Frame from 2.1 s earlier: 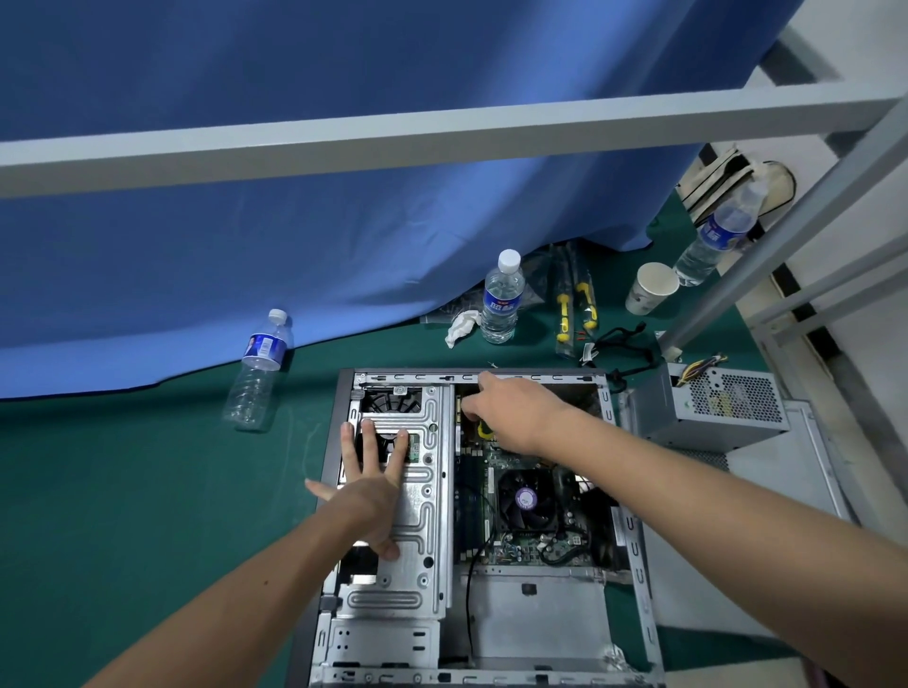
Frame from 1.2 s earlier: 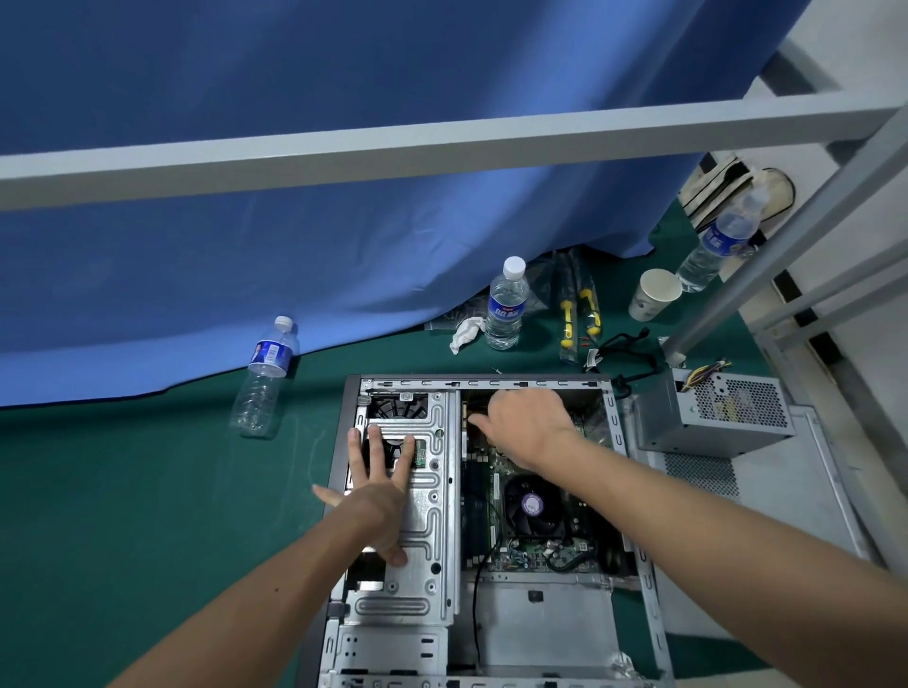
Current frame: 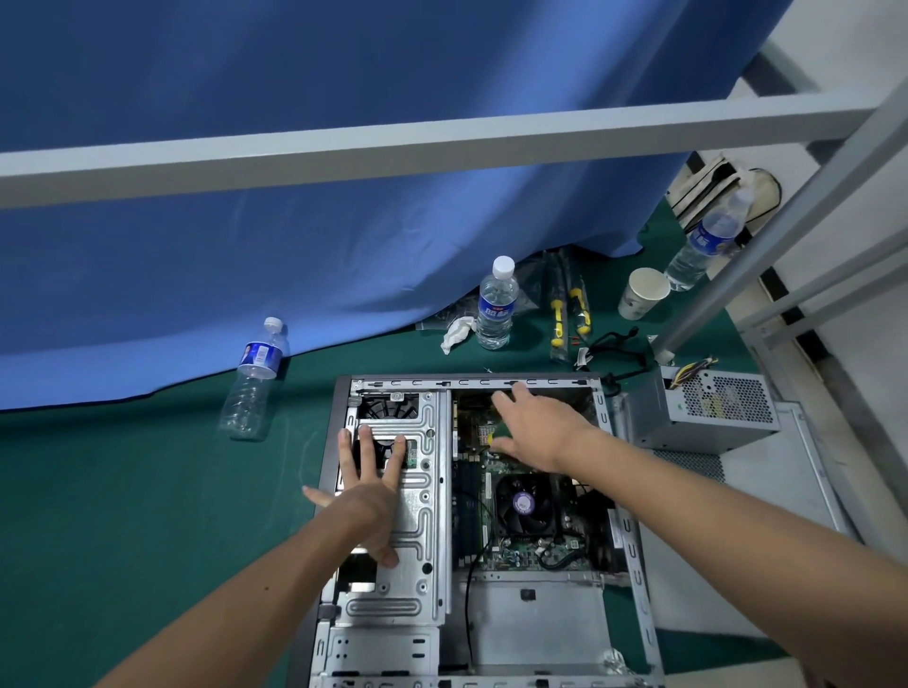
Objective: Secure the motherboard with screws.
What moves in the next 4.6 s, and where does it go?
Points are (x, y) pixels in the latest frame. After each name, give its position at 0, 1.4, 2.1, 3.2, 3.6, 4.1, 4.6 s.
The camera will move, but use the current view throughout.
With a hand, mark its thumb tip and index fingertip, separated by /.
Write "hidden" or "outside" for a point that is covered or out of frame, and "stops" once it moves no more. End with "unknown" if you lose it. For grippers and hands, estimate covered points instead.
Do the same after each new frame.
green and yellow screwdriver: (494, 440) (561, 453) (705, 527) (623, 505) (647, 507) (661, 467) (562, 480)
left hand: (396, 565)/(397, 440) (395, 561)/(398, 438) (491, 529)/(445, 474) (479, 538)/(443, 479) (481, 537)/(442, 479) (483, 532)/(443, 475) (532, 514)/(537, 494)
right hand: (499, 438)/(499, 412) (595, 457)/(587, 461) (672, 535)/(685, 561) (612, 521)/(616, 522) (633, 518)/(634, 527) (631, 486)/(633, 489) (534, 506)/(536, 514)

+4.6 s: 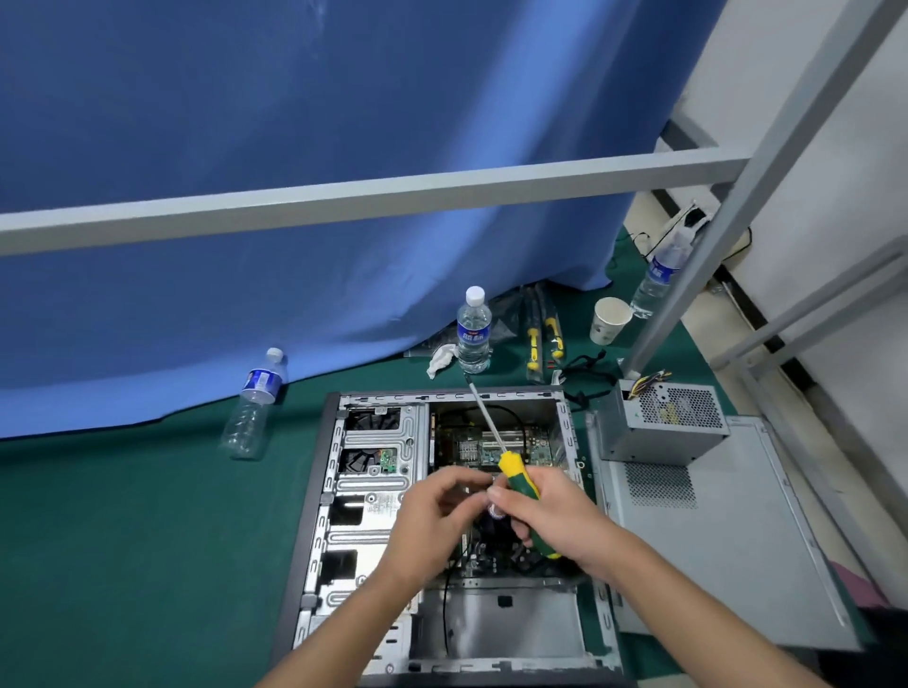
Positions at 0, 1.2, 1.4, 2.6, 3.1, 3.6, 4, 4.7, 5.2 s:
green and yellow screwdriver: (512, 467) (518, 484) (520, 483) (534, 456) (512, 427) (498, 424) (493, 424) hidden hidden
small screw: (490, 489) (423, 462) (424, 463) (459, 445) hidden hidden hidden hidden hidden
left hand: (486, 497)/(490, 479) (418, 468)/(421, 454) (419, 472)/(425, 464) (462, 448)/(467, 453) (469, 436)/(474, 432) (461, 442)/(461, 441) (465, 444)/(470, 438) (480, 452)/(477, 452) (408, 453)/(406, 427)
right hand: (487, 489)/(490, 497) (514, 495)/(531, 495) (518, 496)/(531, 495) (563, 468)/(550, 445) (514, 435)/(516, 429) (494, 429)/(496, 422) (486, 426)/(488, 420) (503, 423)/(473, 406) (481, 410)/(458, 395)

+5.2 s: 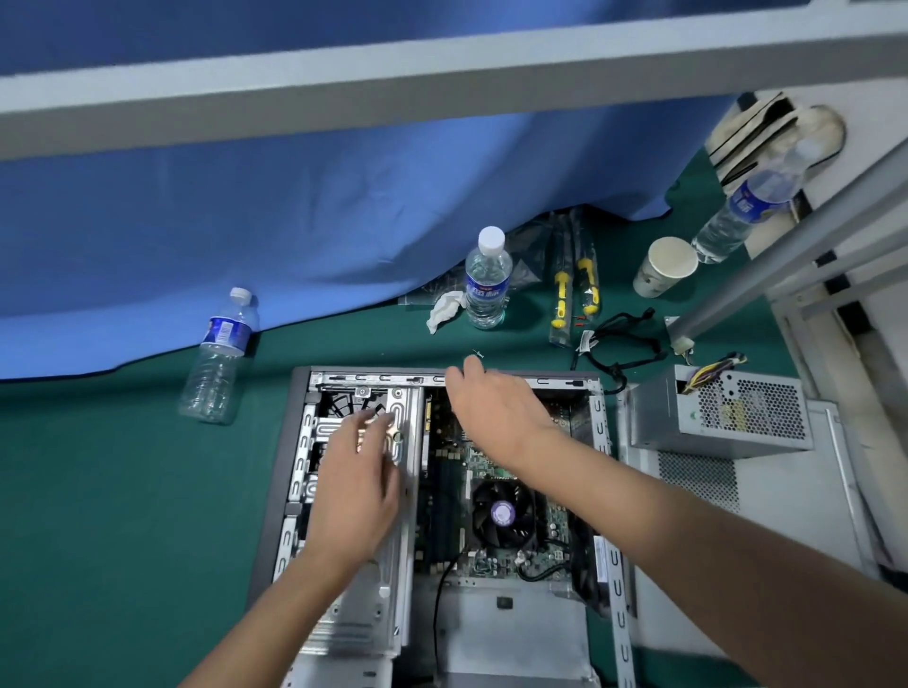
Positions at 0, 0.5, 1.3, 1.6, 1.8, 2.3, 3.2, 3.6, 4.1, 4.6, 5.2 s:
right hand: (488, 405)/(459, 385) (425, 397)/(436, 372) (434, 395)/(454, 381) (467, 394)/(450, 388) (441, 385)/(444, 387) (455, 384)/(448, 381) (467, 402)/(450, 386) (468, 404)/(446, 389) (480, 403)/(451, 397) (451, 404)/(454, 388) (445, 394)/(444, 381)

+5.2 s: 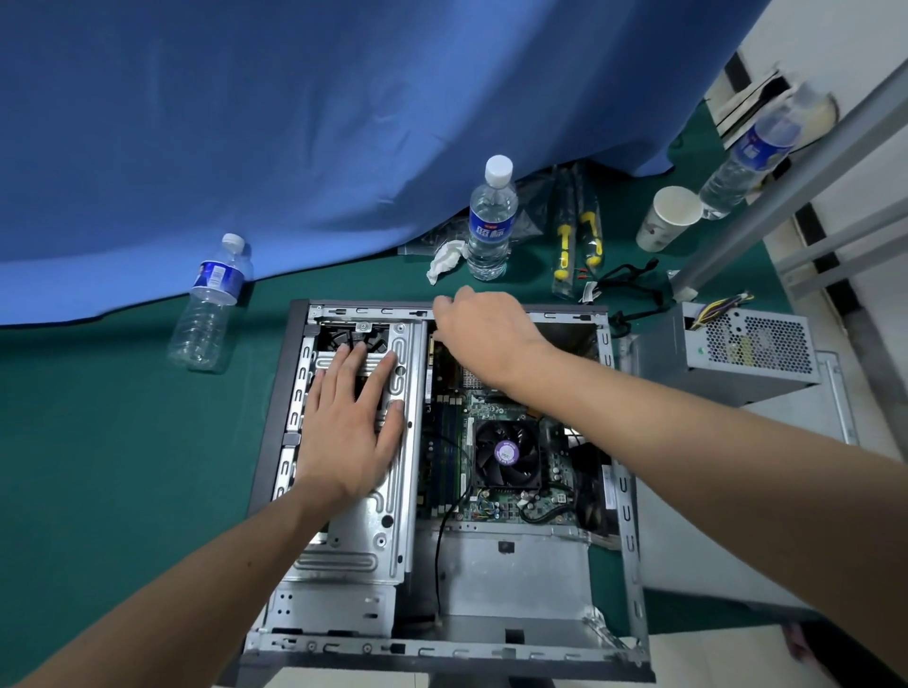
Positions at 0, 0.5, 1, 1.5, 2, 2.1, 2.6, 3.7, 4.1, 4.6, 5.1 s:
right hand: (453, 322)/(452, 310) (450, 320)/(457, 308) (448, 327)/(441, 309) (447, 317)/(462, 305) (458, 318)/(472, 312) (450, 316)/(476, 311) (476, 325)/(490, 315) (480, 331)/(460, 315) (462, 335)/(435, 314) (469, 336)/(445, 313) (461, 343)/(445, 331)

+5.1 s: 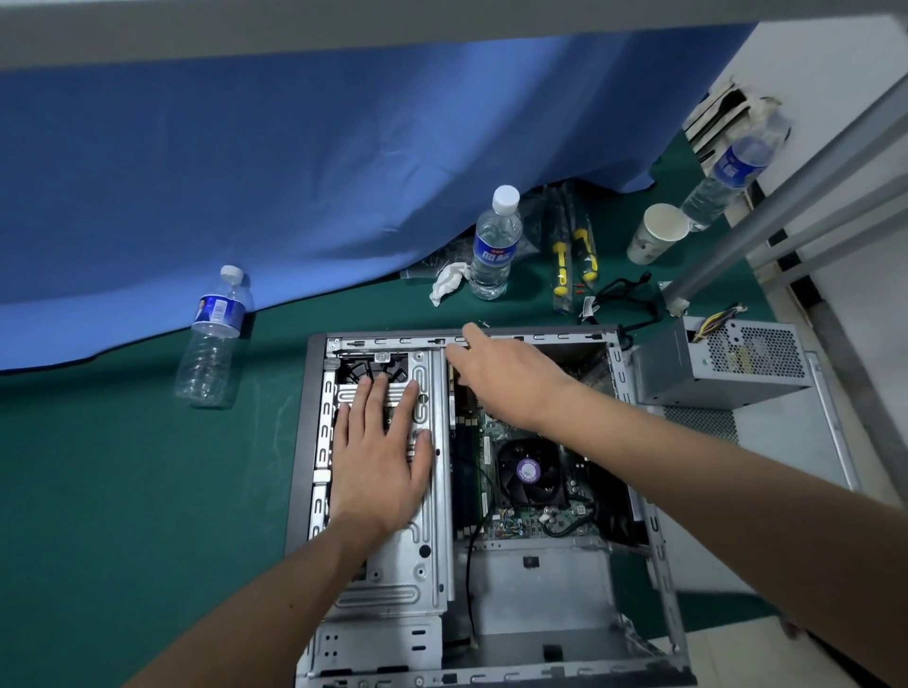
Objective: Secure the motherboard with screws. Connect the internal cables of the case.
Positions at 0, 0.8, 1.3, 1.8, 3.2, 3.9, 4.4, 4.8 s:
green and yellow screwdriver: hidden (479, 364) (490, 365) (495, 366) (407, 472) (400, 470) stops
left hand: (421, 430)/(406, 382) (420, 430)/(407, 380) (421, 429)/(407, 381) (422, 429)/(406, 381) (422, 476)/(402, 498) (483, 483)/(456, 414) (483, 450)/(472, 390) (474, 459)/(466, 403)
right hand: (483, 370)/(465, 358) (491, 366)/(477, 344) (506, 365)/(495, 351) (496, 360)/(507, 348) (632, 554)/(623, 506) (715, 508)/(706, 495) (641, 489)/(636, 471) (650, 481)/(632, 470)

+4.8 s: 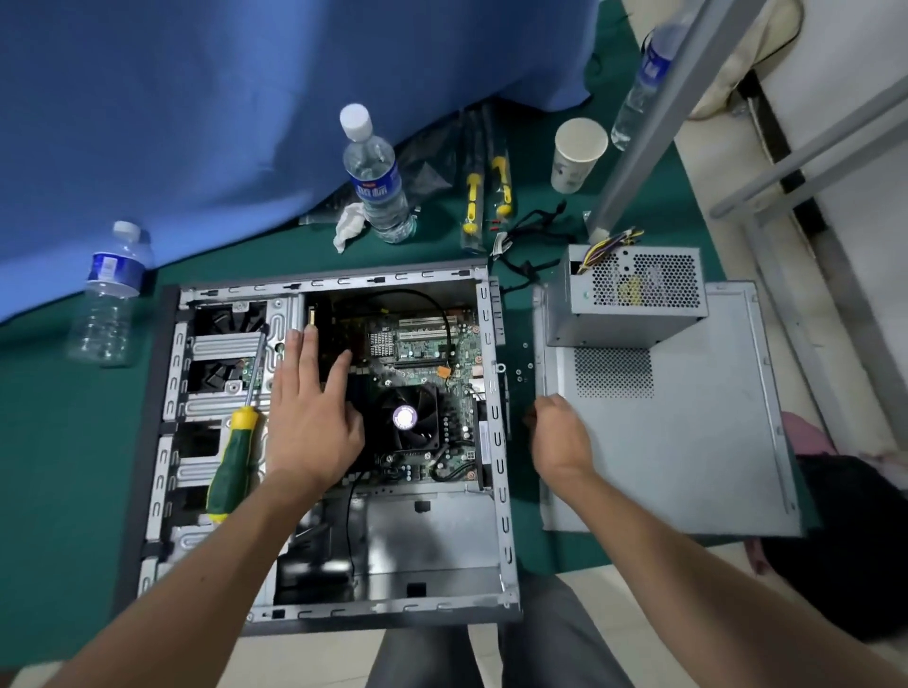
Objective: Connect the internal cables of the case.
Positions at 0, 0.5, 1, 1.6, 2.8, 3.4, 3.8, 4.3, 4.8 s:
thin metal screwdriver bit: hidden hidden hidden hidden (502, 404) (421, 455) (432, 479) (413, 484) (399, 492)
small screw: hidden (491, 394) (414, 431) (383, 435) (434, 413) (378, 429) (383, 455) hidden hidden
left hand: (345, 406)/(336, 350) (413, 399)/(415, 361) (415, 442)/(421, 433) (377, 443)/(383, 435) (435, 432)/(435, 412) (374, 453)/(383, 425) (380, 475)/(382, 445) (372, 479)/(368, 439) (264, 473)/(254, 426)
right hand: (548, 424)/(532, 413) (493, 391)/(501, 383) (407, 420)/(416, 428) (527, 432)/(527, 430) (504, 421)/(487, 383) (402, 460)/(374, 432) (404, 479)/(373, 446) (379, 486)/(351, 455) (376, 493)/(367, 473)

